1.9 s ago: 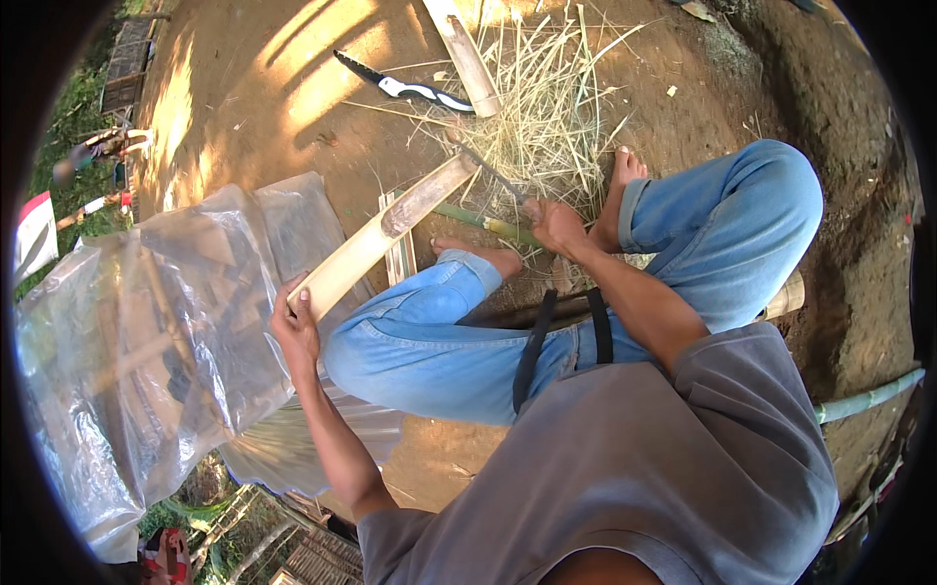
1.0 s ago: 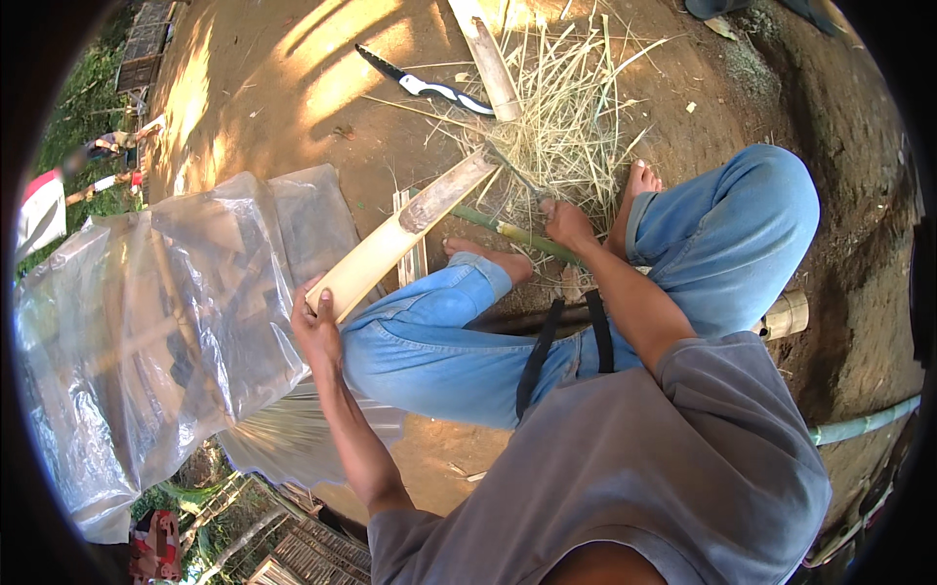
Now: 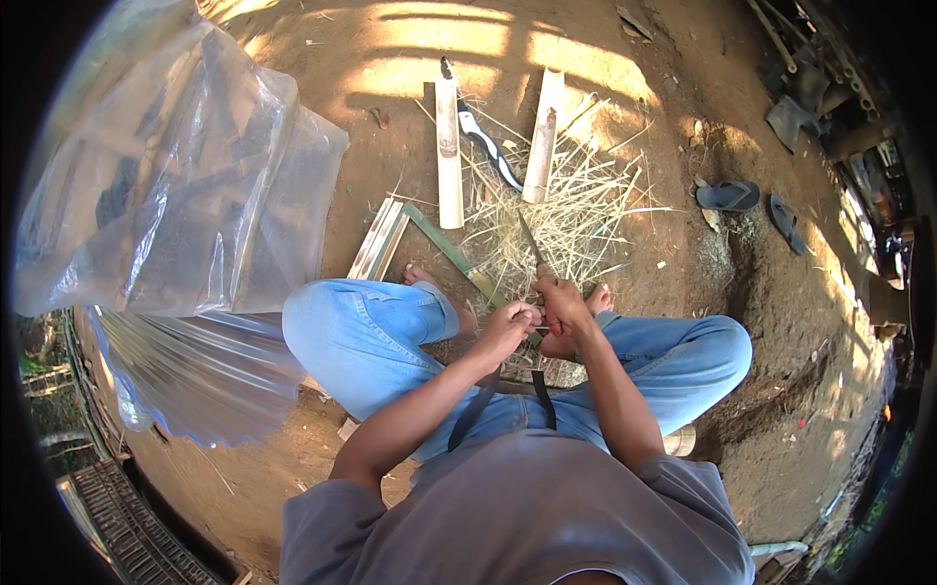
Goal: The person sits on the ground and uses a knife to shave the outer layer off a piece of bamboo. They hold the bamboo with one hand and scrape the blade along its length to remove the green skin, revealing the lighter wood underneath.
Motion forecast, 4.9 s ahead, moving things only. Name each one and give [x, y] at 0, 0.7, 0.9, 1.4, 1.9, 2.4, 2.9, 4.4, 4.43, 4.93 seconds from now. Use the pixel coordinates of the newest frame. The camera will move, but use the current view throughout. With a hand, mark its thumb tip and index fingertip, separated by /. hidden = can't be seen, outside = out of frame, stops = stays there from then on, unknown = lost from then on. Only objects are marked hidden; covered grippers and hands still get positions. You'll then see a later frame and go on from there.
split bamboo piece: [545, 135] [545, 135] [545, 135] [524, 119] [455, 94] [423, 170] [424, 178] [461, 212] stops
long knife with wooden handle: [534, 249] [580, 257] hidden hidden hidden [576, 252] [538, 257] [478, 266] [485, 263] [469, 269]
left hand: [531, 311]/[540, 313] [514, 235]/[516, 235] [512, 203]/[501, 201] [483, 168]/[482, 172] [352, 56]/[352, 70] [340, 98]/[347, 109] [367, 142]/[360, 126] [343, 228]/[335, 222] [342, 230]/[333, 224] [348, 220]/[338, 214]
right hand: [536, 281]/[540, 298] [592, 264]/[600, 256] [576, 260]/[590, 255] [570, 256]/[583, 252] [572, 256]/[572, 257] [594, 262]/[603, 253] [554, 327]/[563, 305] [492, 313]/[494, 317] stops

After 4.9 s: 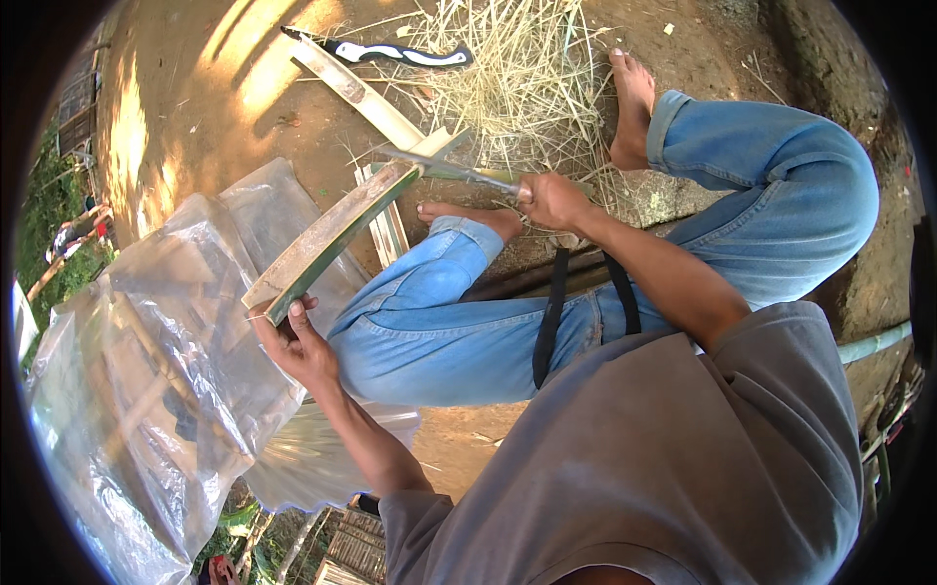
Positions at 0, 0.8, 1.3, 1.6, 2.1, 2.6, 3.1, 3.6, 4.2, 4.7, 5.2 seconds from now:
long knife with wooden handle: [468, 174] [421, 203] [447, 189] [485, 174] [448, 198] [444, 205] [484, 170] [413, 216] [479, 178] [478, 158] [402, 222]
left hand: [291, 297]/[284, 293] [279, 285]/[272, 279] [279, 292]/[268, 283] [277, 290]/[264, 277] [280, 295]/[276, 290] [276, 296]/[272, 291] [276, 296]/[272, 289] [270, 287]/[267, 282] [273, 291]/[268, 285] [277, 292]/[268, 282] [328, 302]/[317, 306]
right hand: [529, 198]/[527, 192] [494, 233]/[489, 227] [515, 209]/[515, 207] [529, 193]/[528, 190] [506, 227]/[511, 224] [515, 224]/[521, 221] [535, 196]/[534, 194] [495, 230]/[492, 228] [516, 204]/[518, 206] [523, 195]/[525, 195] [490, 241]/[488, 238]

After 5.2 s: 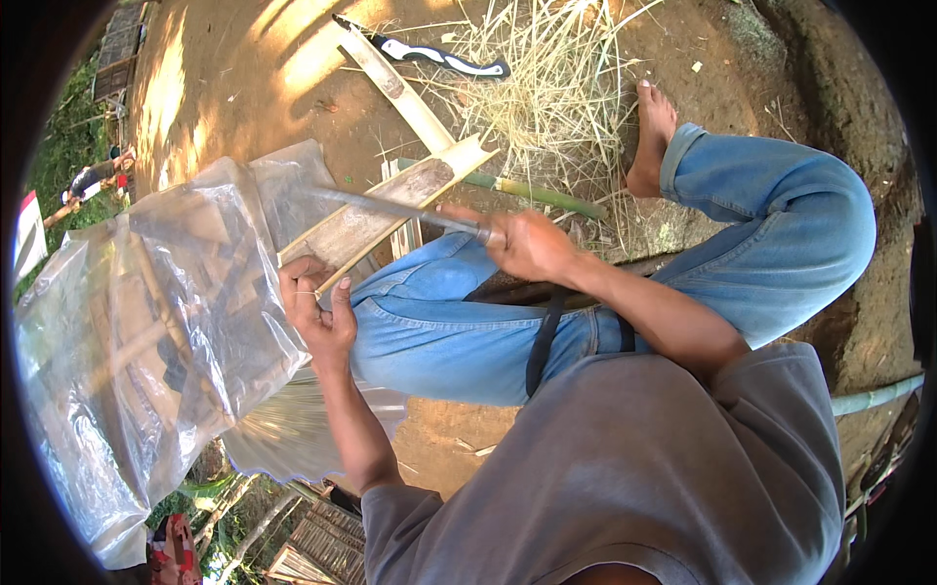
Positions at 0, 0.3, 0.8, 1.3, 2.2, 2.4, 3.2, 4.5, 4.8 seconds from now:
split bamboo piece: [381, 212] [379, 208] [374, 205] [394, 223] [396, 201] [388, 214] [381, 210] stops
long knife with wooden handle: [422, 215] [443, 207] [436, 204] [425, 225] [473, 182] [521, 175] [434, 207] [467, 198] [467, 198]
left hand: [340, 274]/[329, 276] [340, 268]/[327, 275] [311, 254]/[265, 247] [342, 277]/[301, 253] [323, 262]/[284, 243] [317, 267]/[279, 251] [310, 261]/[273, 251] [316, 268]/[268, 262] [319, 277]/[269, 270]
right hand: [502, 245]/[500, 243] [515, 235]/[516, 235] [500, 242]/[502, 236] [510, 246]/[495, 235] [528, 215]/[526, 218] [539, 210]/[539, 211] [505, 230]/[503, 227] [515, 242]/[513, 237] [518, 236]/[516, 229]

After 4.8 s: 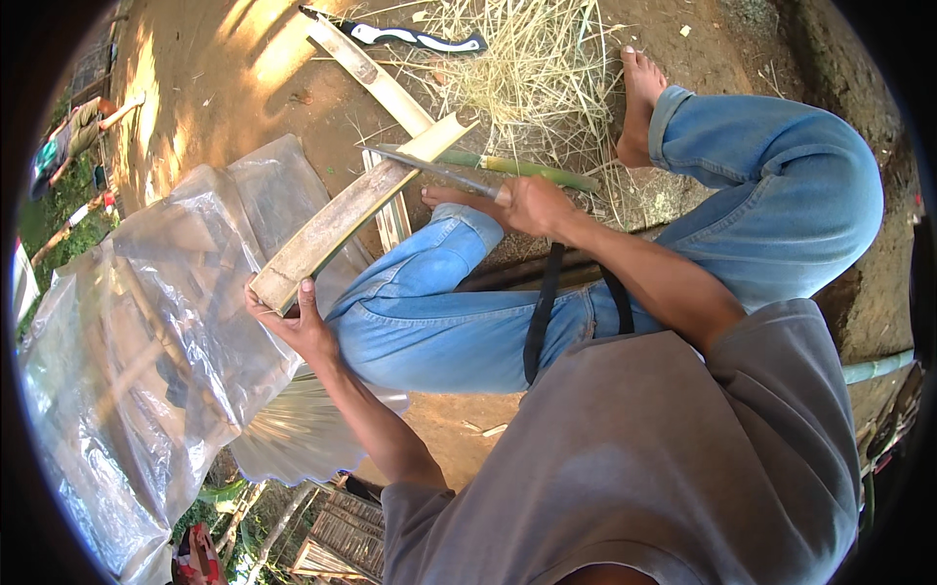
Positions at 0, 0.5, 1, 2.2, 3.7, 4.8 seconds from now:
long knife with wooden handle: [451, 178] [444, 181] [418, 188] [478, 153] [453, 180] [518, 136]
left hand: [304, 278]/[254, 277] [302, 274]/[253, 275] [307, 277]/[258, 278] [301, 277]/[251, 280] [277, 260]/[258, 269] [276, 264]/[250, 268]
right hand: [507, 214]/[505, 206] [499, 214]/[496, 210] [485, 206]/[486, 200] [524, 168]/[532, 172] [505, 212]/[508, 201] [545, 178]/[546, 172]

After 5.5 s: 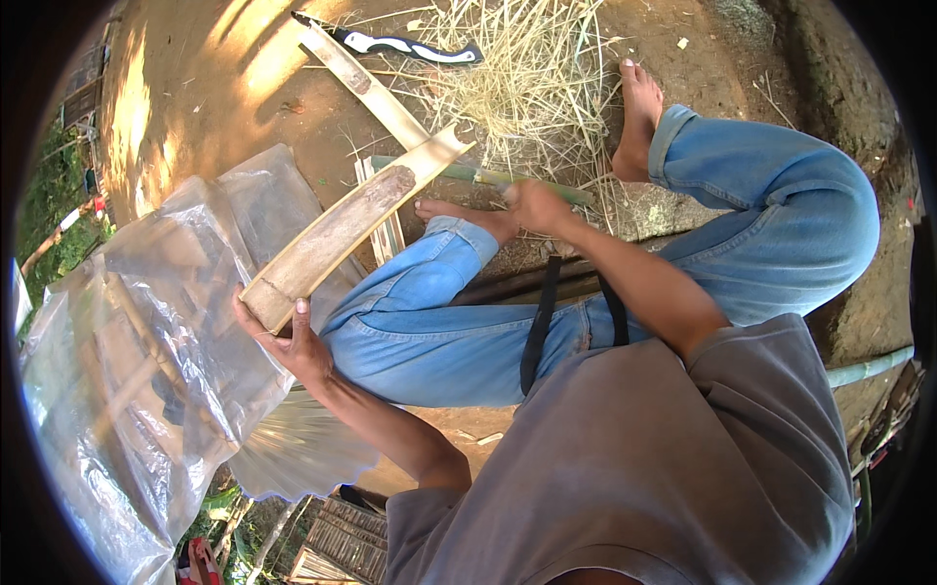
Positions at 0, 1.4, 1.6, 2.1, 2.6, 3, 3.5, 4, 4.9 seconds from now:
split bamboo piece: [350, 221] [362, 227] [360, 227] [357, 223] [344, 215] [453, 15] [465, 67] [409, 94] [343, 154]
long knife with wooden handle: [480, 174] [471, 171] [466, 180] [478, 170] [476, 146] [513, 119] [511, 142] [475, 150] [479, 188]
left hand: [303, 299]/[242, 289] [306, 314]/[250, 300] [304, 311]/[248, 295] [298, 307]/[243, 296] [284, 274]/[218, 241] [442, 132]/[400, 108] [446, 160]/[431, 127] [360, 189]/[350, 168] [252, 234]/[255, 221]
right hand: [510, 207]/[513, 203] [504, 216]/[506, 211] [513, 202]/[518, 200] [506, 210]/[505, 202] [532, 182]/[529, 172] [558, 154]/[565, 144] [551, 183]/[560, 178] [511, 196]/[524, 195] [541, 217]/[552, 204]

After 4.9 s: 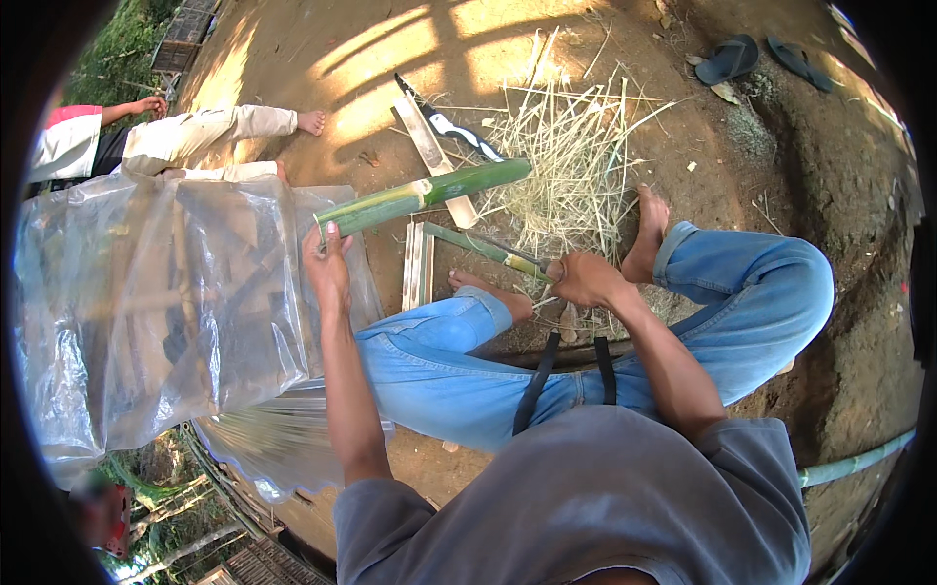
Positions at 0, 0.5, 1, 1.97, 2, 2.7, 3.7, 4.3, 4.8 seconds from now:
split bamboo piece: [420, 195] [416, 224] [413, 234] stops
long knife with wooden handle: [515, 254] [472, 243] [458, 261] [528, 237] [534, 236] [450, 274] [534, 241] [454, 261] [500, 236]
left hand: [327, 223]/[330, 217] [343, 236]/[332, 226] [350, 260]/[335, 243] [342, 258]/[318, 237] [341, 260]/[318, 241] [361, 274]/[352, 267] [355, 267]/[340, 252] [337, 253]/[321, 246] [336, 252]/[319, 244]
right hand: [559, 287]/[569, 281] [510, 298]/[522, 290] [512, 292]/[519, 292] [560, 275]/[565, 275] [562, 274]/[568, 275] [510, 299]/[487, 258] [559, 279]/[561, 274] [516, 288]/[517, 283] [541, 279]/[541, 277]

